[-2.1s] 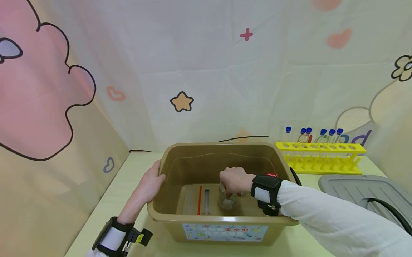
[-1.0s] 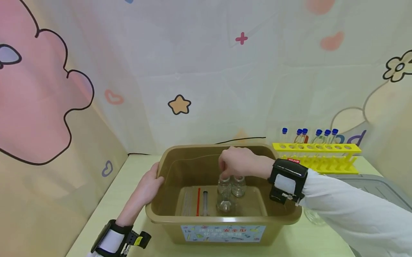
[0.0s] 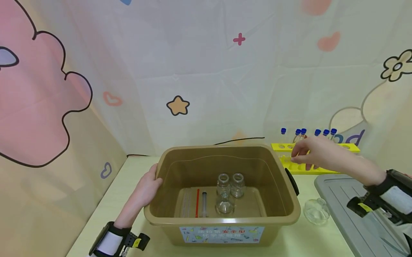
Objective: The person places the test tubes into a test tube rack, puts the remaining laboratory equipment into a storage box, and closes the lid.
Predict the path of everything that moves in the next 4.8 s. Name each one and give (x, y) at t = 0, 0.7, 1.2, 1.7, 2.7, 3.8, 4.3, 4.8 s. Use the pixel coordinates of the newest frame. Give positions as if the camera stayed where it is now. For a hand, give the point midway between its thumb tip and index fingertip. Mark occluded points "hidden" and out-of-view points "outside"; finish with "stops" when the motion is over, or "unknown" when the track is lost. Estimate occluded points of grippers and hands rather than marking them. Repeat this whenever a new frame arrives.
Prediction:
round clear glass flask with side spout: (317, 211) (317, 211) (317, 211) (315, 210) (291, 155) (245, 186) (244, 198) (245, 203)
right hand: (290, 160) (310, 188) unknown

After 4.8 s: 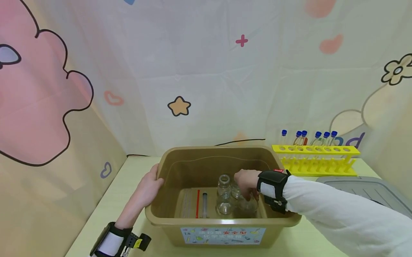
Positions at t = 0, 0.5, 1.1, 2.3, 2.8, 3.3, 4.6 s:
tan plastic storage box: (222, 196) (222, 196) (222, 196) (222, 196) (222, 196) (226, 196) (253, 196)
left hand: (168, 169) (168, 169) (168, 169) (168, 169) (168, 169) (169, 168) (192, 167)
right hand: (247, 190) (244, 192) (242, 186) (275, 159) (274, 161) (276, 161) (301, 162)

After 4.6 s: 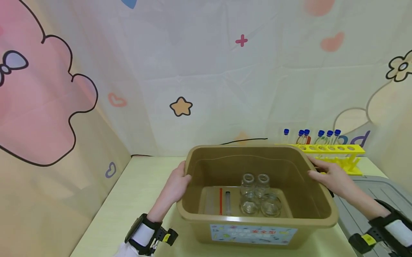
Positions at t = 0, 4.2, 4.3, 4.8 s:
gray box lid with black handle: (377, 216) hidden (355, 190) (294, 186)

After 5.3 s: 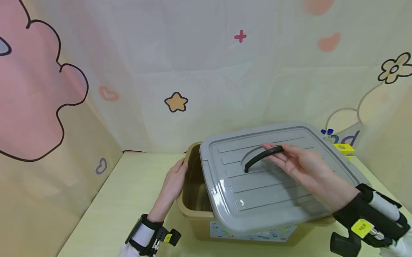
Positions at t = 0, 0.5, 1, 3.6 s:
gray box lid with black handle: (278, 176) (257, 176) (253, 175) (254, 181)
right hand: (276, 140) (257, 143) (250, 148) unknown

